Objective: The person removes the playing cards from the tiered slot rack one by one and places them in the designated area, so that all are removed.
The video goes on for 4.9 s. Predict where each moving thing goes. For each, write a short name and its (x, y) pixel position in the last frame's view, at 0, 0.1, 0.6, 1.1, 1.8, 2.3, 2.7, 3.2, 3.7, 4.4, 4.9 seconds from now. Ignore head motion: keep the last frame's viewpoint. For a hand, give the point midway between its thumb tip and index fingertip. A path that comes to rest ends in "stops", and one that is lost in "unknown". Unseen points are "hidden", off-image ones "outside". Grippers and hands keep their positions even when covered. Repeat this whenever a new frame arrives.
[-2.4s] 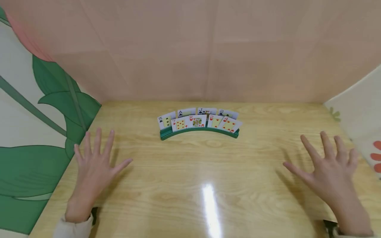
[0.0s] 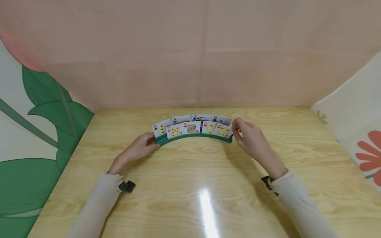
four of hearts card: (223, 131) (223, 131) (225, 130) (232, 127) (240, 121) (248, 115) (250, 113) (244, 109) (242, 110) (237, 122) (239, 123)
right hand: (241, 129) (241, 128) (241, 129) (248, 125) (257, 119) (262, 113) (262, 108) (257, 107) (253, 108) (247, 122) (248, 123)

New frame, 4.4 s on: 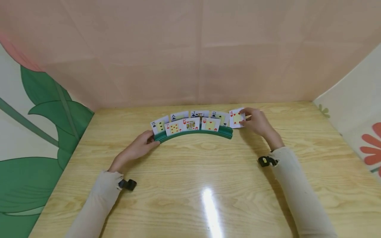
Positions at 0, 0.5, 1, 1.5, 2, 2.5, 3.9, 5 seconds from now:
right hand: (247, 118) (249, 119) (250, 118) (247, 121) (247, 122) (247, 118) (236, 107) (221, 120)

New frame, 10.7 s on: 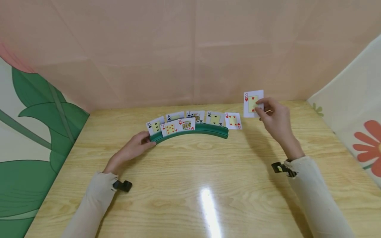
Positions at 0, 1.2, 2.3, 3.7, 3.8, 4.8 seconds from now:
two of hearts card: (254, 104) (253, 120) (251, 121) (251, 121) (251, 121) hidden
right hand: (264, 106) (263, 119) (262, 123) (261, 120) (261, 119) (235, 108)

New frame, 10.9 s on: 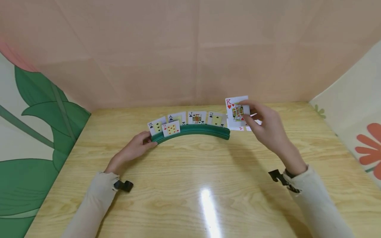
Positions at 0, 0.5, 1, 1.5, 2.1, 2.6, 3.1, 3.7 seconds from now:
king of hearts card: (238, 112) (253, 104) (262, 102) (266, 105) (269, 112) (270, 116) (272, 121) (272, 122)
right hand: (249, 110) (264, 103) (275, 100) (280, 104) (281, 110) (281, 115) (283, 121) (282, 124)

